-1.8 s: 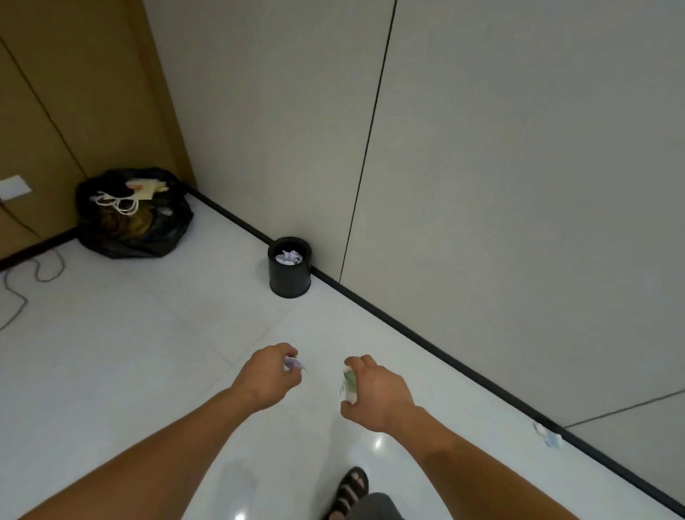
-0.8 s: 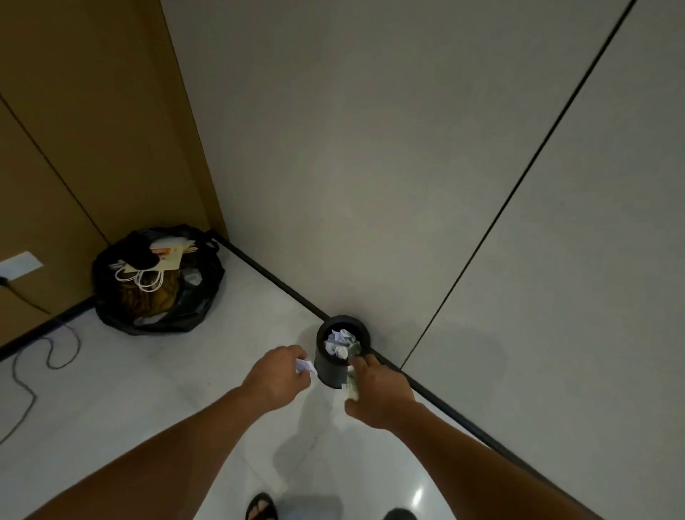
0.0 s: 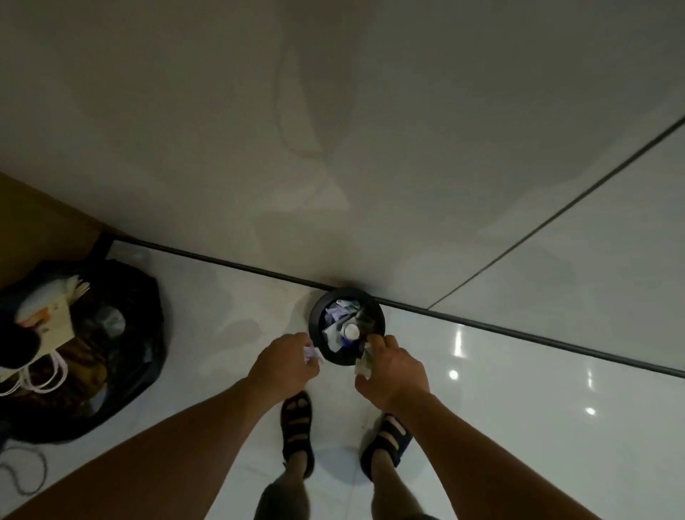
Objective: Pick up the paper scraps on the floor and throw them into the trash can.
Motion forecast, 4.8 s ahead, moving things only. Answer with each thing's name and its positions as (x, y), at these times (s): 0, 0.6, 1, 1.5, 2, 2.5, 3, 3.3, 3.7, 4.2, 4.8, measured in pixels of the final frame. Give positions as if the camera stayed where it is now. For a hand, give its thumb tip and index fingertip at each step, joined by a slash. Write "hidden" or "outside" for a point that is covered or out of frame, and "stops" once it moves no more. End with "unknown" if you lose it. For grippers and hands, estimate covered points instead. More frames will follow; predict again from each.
small lilac paper scrap: (311, 353) (329, 330) hidden hidden hidden hidden hidden hidden hidden hidden hidden
green and white crumpled paper scrap: (364, 361) (354, 341) (354, 341) hidden hidden hidden hidden hidden hidden hidden hidden
left hand: (317, 359)/(312, 346) (330, 334)/(324, 321) (363, 320)/(361, 299) outside/(637, 515) unknown
right hand: (354, 376)/(366, 338) (350, 352)/(371, 332) (371, 365)/(409, 338) outside unknown

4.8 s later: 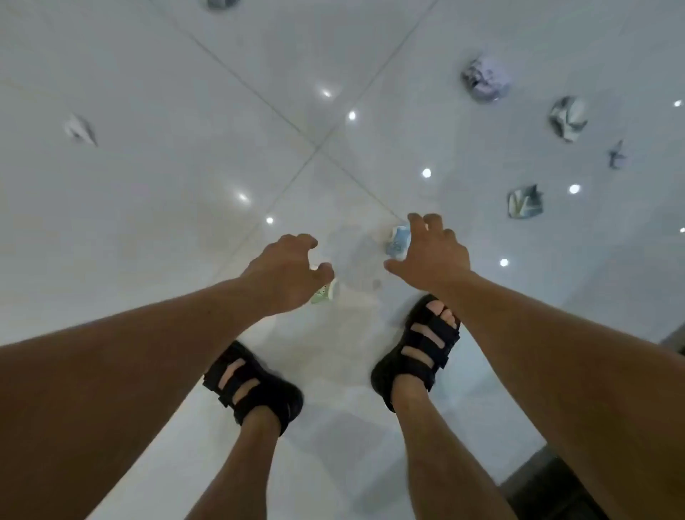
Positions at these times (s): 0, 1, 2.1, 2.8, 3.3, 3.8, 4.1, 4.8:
folded blue and white paper scrap: (399, 241) (248, 284) hidden hidden hidden hidden hidden hidden
left hand: (332, 261)/(314, 236) (252, 297)/(245, 287) unknown
right hand: (386, 261)/(412, 215) (307, 307)/(308, 257) unknown

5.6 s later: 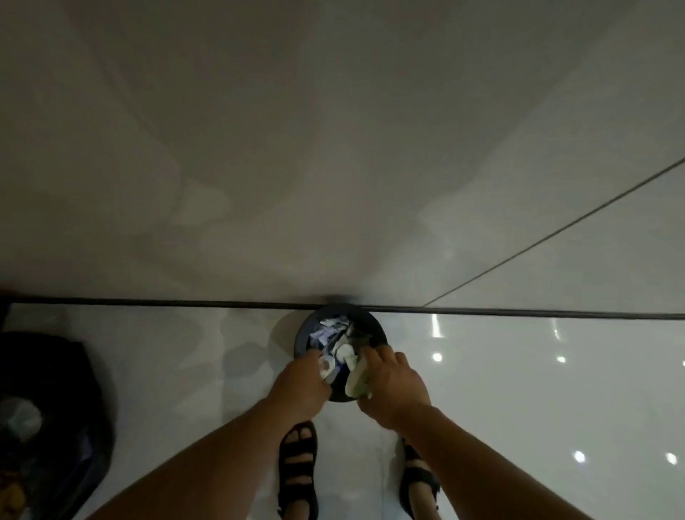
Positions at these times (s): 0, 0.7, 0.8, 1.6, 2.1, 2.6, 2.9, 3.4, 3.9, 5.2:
folded blue and white paper scrap: (326, 367) (344, 358) (344, 358) hidden hidden hidden hidden hidden hidden hidden
left hand: (327, 383)/(323, 360) (331, 373)/(331, 343) (348, 372)/(348, 335) outside unknown
right hand: (357, 395)/(362, 344) (360, 390)/(380, 343) (374, 391)/(401, 339) outside unknown

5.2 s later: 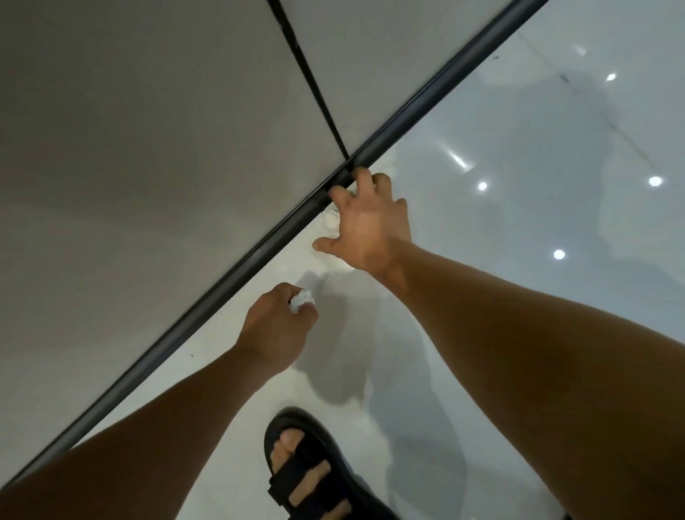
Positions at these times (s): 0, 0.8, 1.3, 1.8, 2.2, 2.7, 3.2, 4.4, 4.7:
small white paper scrap: (302, 300) (404, 310) hidden hidden hidden hidden hidden hidden outside
torn blue and white paper scrap: (333, 219) (552, 301) hidden hidden hidden hidden hidden hidden outside
left hand: (311, 301)/(310, 298) (476, 374)/(425, 315) unknown
right hand: (319, 237)/(338, 192) (669, 367)/(588, 238) unknown

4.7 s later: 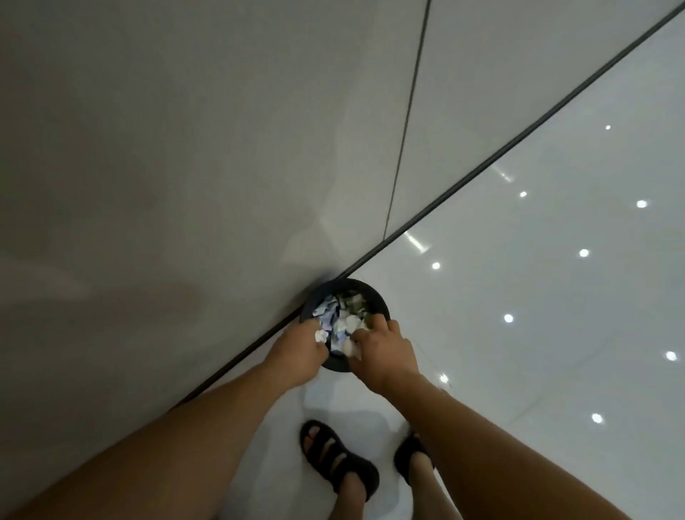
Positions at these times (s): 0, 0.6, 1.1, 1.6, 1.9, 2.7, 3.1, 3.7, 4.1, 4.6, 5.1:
left hand: (321, 342)/(321, 333) (338, 340)/(330, 318) (406, 325)/(388, 280) outside unknown
right hand: (350, 353)/(353, 332) (344, 343)/(351, 311) (425, 342)/(437, 285) outside outside unknown

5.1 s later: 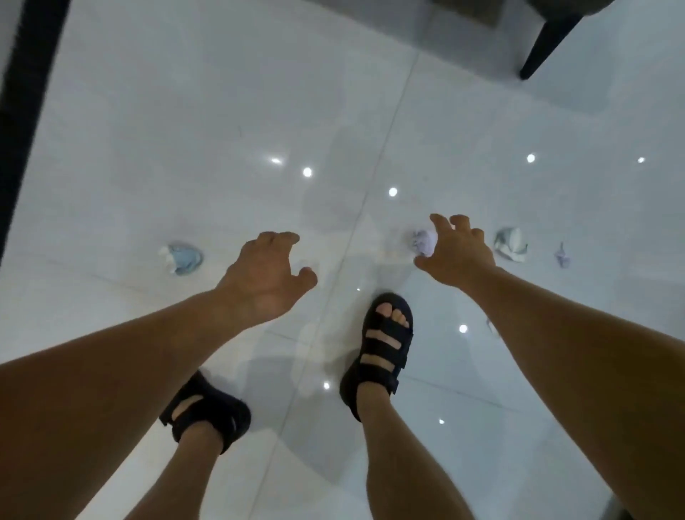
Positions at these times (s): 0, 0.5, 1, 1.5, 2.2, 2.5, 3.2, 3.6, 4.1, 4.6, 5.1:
lilac crumpled paper ball: (424, 242) (389, 254) (199, 269) (110, 332) outside hidden hidden hidden hidden hidden hidden
crumpled blue and white paper cup: (182, 257) (182, 257) (182, 257) (187, 269) outside hidden hidden hidden hidden hidden hidden
left hand: (310, 267)/(293, 232) (326, 274)/(313, 256) (213, 272)/(215, 261) (125, 337)/(111, 314) outside unknown
right hand: (416, 258)/(435, 214) (384, 263)/(392, 240) (204, 301)/(202, 246) (199, 291)/(184, 274) outside unknown

